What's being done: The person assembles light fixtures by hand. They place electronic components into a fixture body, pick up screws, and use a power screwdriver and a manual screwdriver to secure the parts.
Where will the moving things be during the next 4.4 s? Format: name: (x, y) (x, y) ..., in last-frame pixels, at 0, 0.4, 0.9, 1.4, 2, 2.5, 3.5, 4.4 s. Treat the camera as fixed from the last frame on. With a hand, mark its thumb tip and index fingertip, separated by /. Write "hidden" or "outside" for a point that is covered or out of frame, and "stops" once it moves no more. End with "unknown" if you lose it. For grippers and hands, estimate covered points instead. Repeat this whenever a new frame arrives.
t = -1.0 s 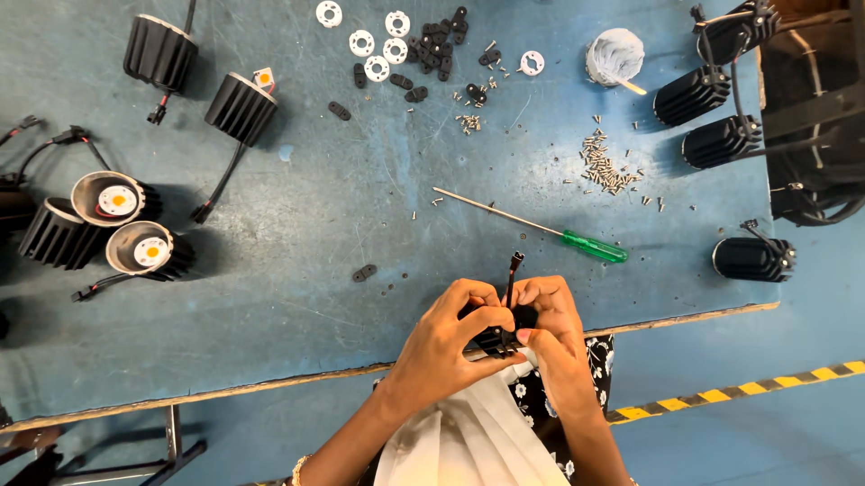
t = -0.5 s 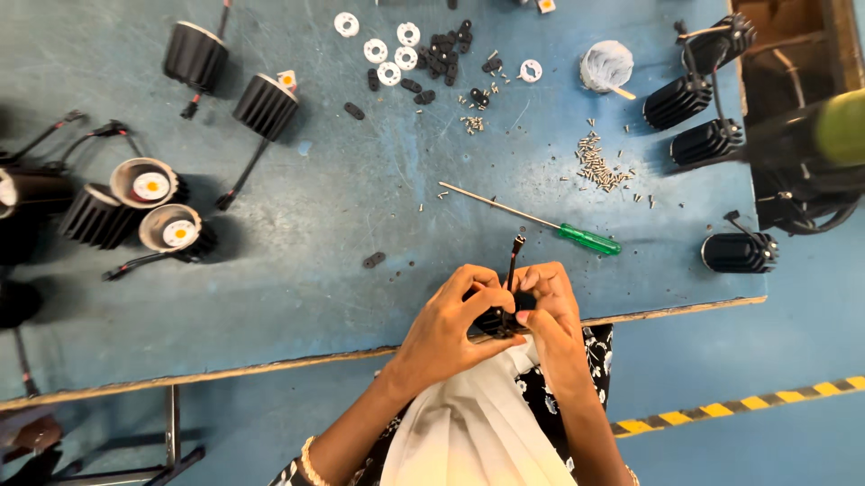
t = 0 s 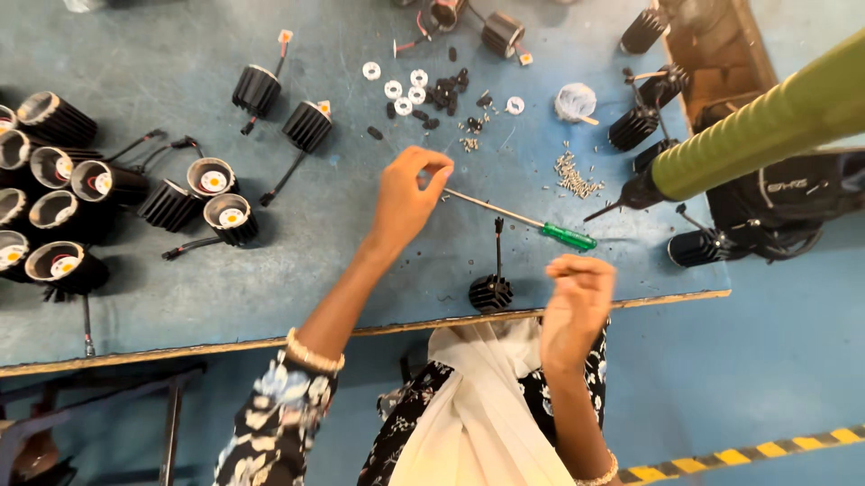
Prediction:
olive green power screwdriver: (764, 128) (801, 114) (762, 118) (786, 147) (758, 211) (747, 219) (680, 175) (677, 179)
small metal screw: hidden hidden hidden (449, 249) (509, 317) (509, 317) (499, 287) (500, 289)
left hand: (446, 170)/(446, 165) (469, 159)/(462, 150) (458, 142)/(450, 139) (451, 233)/(457, 236) (515, 333)/(508, 320) (527, 327)/(505, 312) (480, 312)/(503, 284) (483, 312)/(499, 288)
right hand: (566, 276)/(579, 258) (821, 212)/outside (784, 187)/(740, 130) outside/(734, 188) outside/(683, 241) outside/(684, 239) (732, 255)/(628, 198) (715, 255)/(613, 205)

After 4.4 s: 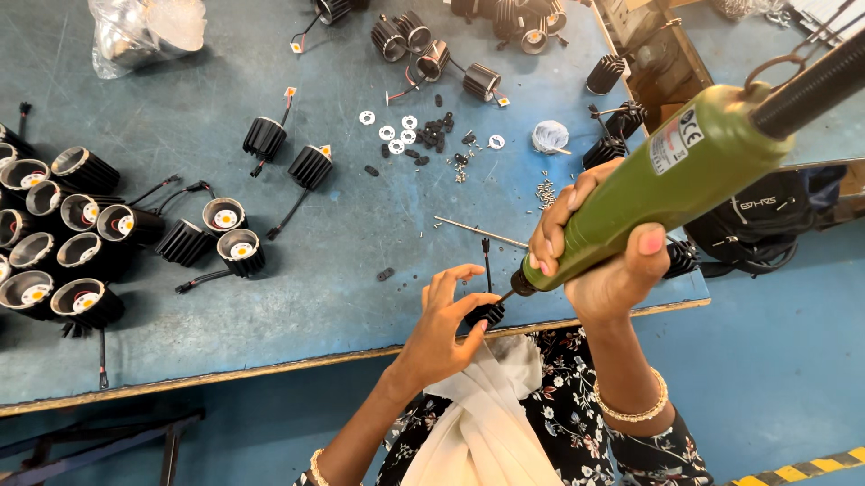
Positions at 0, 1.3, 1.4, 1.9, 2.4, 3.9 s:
olive green power screwdriver: (651, 189) (630, 196) (630, 196) (622, 211) (619, 218) (670, 209)
left hand: (483, 327)/(497, 302) (492, 336)/(486, 301) (491, 336)/(486, 303) (494, 334)/(486, 301) (496, 334)/(486, 303) (501, 343)/(477, 286)
right hand: (658, 233)/(579, 207) (628, 247)/(565, 210) (629, 247)/(565, 212) (618, 268)/(554, 225) (623, 275)/(549, 236) (688, 273)/(581, 224)

